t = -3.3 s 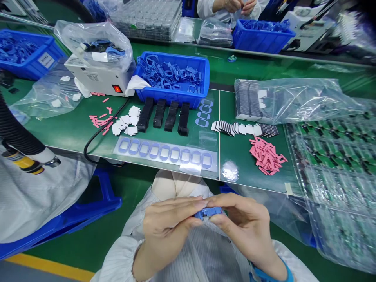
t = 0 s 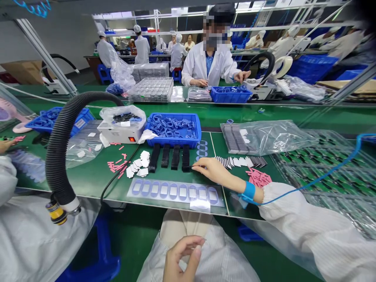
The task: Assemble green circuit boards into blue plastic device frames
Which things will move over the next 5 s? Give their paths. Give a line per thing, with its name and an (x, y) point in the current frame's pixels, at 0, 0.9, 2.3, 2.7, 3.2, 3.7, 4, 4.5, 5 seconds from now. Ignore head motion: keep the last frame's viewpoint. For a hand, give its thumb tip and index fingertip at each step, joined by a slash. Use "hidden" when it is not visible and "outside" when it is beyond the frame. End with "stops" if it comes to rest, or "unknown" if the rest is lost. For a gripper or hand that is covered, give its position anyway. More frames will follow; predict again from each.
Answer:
dark LCD glass panel: (187, 168) (218, 243) (216, 228) (206, 223) (216, 233) (230, 248) (230, 241) stops
left hand: (201, 245)/(204, 242) (222, 252)/(224, 230) (219, 230)/(213, 218) (209, 222)/(207, 214) (230, 243)/(224, 228) (227, 244)/(238, 240) (234, 249)/(232, 233) (234, 250)/(234, 233) (234, 254)/(235, 235)
right hand: (192, 167)/(193, 168) (226, 231)/(224, 240) (247, 236)/(245, 240) (243, 204)/(239, 198) (225, 241)/(215, 231) (247, 261)/(248, 239) (237, 233)/(237, 238) (236, 231)/(234, 235) (238, 234)/(238, 238)

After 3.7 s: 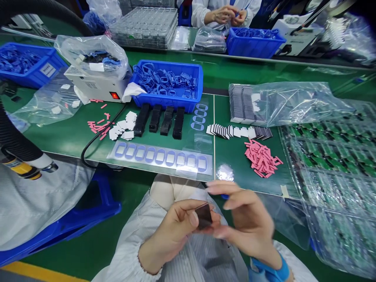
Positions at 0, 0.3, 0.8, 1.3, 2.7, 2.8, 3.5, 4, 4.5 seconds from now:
dark LCD glass panel: (203, 216) (206, 209) (205, 209) (206, 211) (209, 200) (207, 194) (224, 180) (228, 168) (232, 166)
left hand: (201, 214)/(215, 209) (207, 218)/(210, 202) (207, 219)/(212, 203) (207, 223)/(212, 205) (210, 203)/(200, 165) (211, 203)/(197, 163) (202, 182)/(206, 169) (178, 82)/(173, 79) (181, 81)/(179, 76)
right hand: (219, 231)/(226, 211) (216, 202)/(214, 208) (215, 199)/(211, 204) (216, 203)/(214, 208) (213, 204)/(209, 176) (212, 213)/(206, 177) (234, 183)/(224, 171) (227, 168)/(224, 161) (229, 167)/(225, 160)

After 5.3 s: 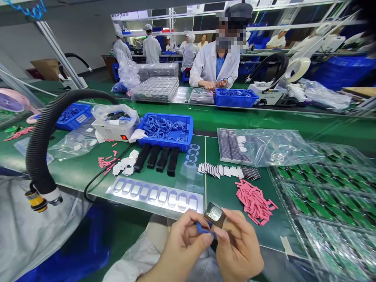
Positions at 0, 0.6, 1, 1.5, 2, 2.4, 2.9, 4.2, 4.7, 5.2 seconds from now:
dark LCD glass panel: (214, 214) (191, 247) (181, 247) (175, 247) (176, 240) (169, 256) (167, 255) (174, 265) (157, 269) outside
blue plastic device frame: (204, 229) (166, 240) (170, 245) (175, 248) (176, 240) (169, 256) (167, 256) (174, 267) (157, 271) outside
white backlight panel: hidden hidden hidden hidden hidden (232, 175) (215, 194) (186, 242) (170, 252) (128, 250)
left hand: (213, 237)/(208, 229) (154, 244)/(177, 231) (157, 246)/(187, 227) (161, 248)/(191, 232) (172, 246)/(180, 225) (163, 263)/(176, 237) (159, 253)/(182, 243) (166, 258)/(187, 259) (151, 262)/(171, 263) outside/(97, 279)
right hand: (215, 227)/(219, 211) (195, 262)/(193, 236) (187, 261)/(184, 236) (183, 274)/(185, 222) (181, 257)/(181, 232) (223, 172)/(230, 168) (209, 199)/(217, 187) (202, 250)/(199, 258) (205, 245)/(200, 243) (131, 249)/(122, 242)

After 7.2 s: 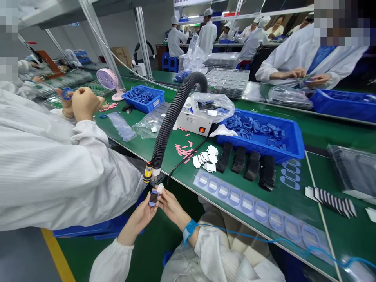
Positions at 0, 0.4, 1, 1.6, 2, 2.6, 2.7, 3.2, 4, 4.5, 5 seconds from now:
dark LCD glass panel: (153, 198) (138, 199) (216, 246) outside outside hidden hidden hidden hidden hidden hidden
blue plastic device frame: (153, 198) (138, 199) (216, 247) outside outside outside outside (302, 279) outside outside outside
white backlight panel: (160, 189) (154, 199) (266, 250) outside outside outside outside (300, 276) outside outside outside
left hand: (152, 194)/(158, 191) (136, 198)/(142, 190) (205, 234)/(213, 224) outside/(315, 265) outside/(342, 277) outside outside/(333, 279) (297, 271)/(287, 253) outside/(304, 268) outside outside
right hand: (161, 187)/(156, 186) (154, 196)/(149, 195) (285, 259)/(253, 238) outside outside outside outside outside outside outside outside

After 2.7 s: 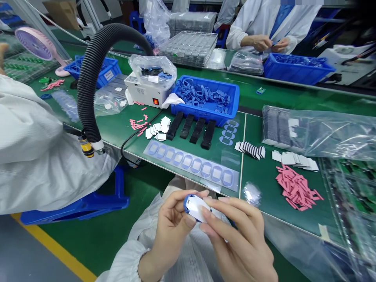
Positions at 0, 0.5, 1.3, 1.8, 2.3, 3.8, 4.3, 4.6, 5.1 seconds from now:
blue plastic device frame: (196, 208) (192, 201) (198, 209) (210, 210) (213, 214) (206, 211) (206, 221) (205, 222) (191, 192)
white backlight panel: (197, 208) (191, 200) (198, 208) (209, 208) (213, 213) (206, 211) (203, 221) (202, 221) hidden
pink connector strip: hidden hidden hidden (225, 220) (225, 223) (217, 216) hidden hidden hidden
left hand: (193, 214)/(194, 194) (187, 197)/(191, 189) (193, 203)/(198, 195) (203, 202)/(213, 196) (206, 207)/(217, 202) (204, 217)/(202, 197) (194, 237)/(209, 227) (192, 234)/(211, 228) (191, 191)/(193, 186)
right hand: (203, 220)/(200, 208) (274, 187)/(272, 184) (286, 166)/(281, 168) (237, 217)/(225, 214) (238, 221)/(226, 218) (212, 225)/(214, 203) (209, 231)/(208, 217) (207, 232)/(207, 219) (224, 191)/(216, 186)

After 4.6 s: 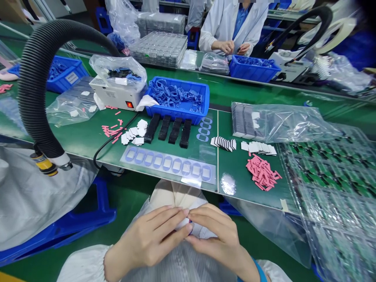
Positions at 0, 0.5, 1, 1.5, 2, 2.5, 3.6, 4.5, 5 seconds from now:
dark LCD glass panel: hidden (171, 196) (174, 208) (173, 217) (174, 212) (176, 188) (86, 213) (92, 186) (72, 192)
blue plastic device frame: (186, 223) (170, 196) (173, 207) (173, 217) (173, 212) (176, 188) (86, 213) (92, 186) (72, 192)
clear plastic backing sheet: (193, 175) (193, 174) (191, 202) (181, 245) (181, 245) hidden hidden hidden hidden
short strip of blue face covers: (204, 129) (204, 129) (204, 129) (194, 164) (193, 165) (200, 155) (204, 133) stops
single blue face cover: hidden hidden hidden hidden hidden (205, 170) (137, 201) (102, 185) (93, 198)
left hand: (175, 239)/(191, 229) (170, 195)/(173, 189) (172, 204)/(176, 198) (170, 213)/(174, 207) (170, 210)/(175, 204) (173, 183)/(179, 179) (84, 209)/(85, 202) (88, 185)/(93, 178) (70, 194)/(71, 188)
right hand: (187, 233)/(187, 221) (203, 188)/(195, 184) (196, 219)/(189, 205) (191, 185)/(189, 173) (190, 185)/(187, 172) (208, 161)/(206, 153) (140, 202)/(128, 197) (96, 180)/(93, 180) (90, 194)/(86, 198)

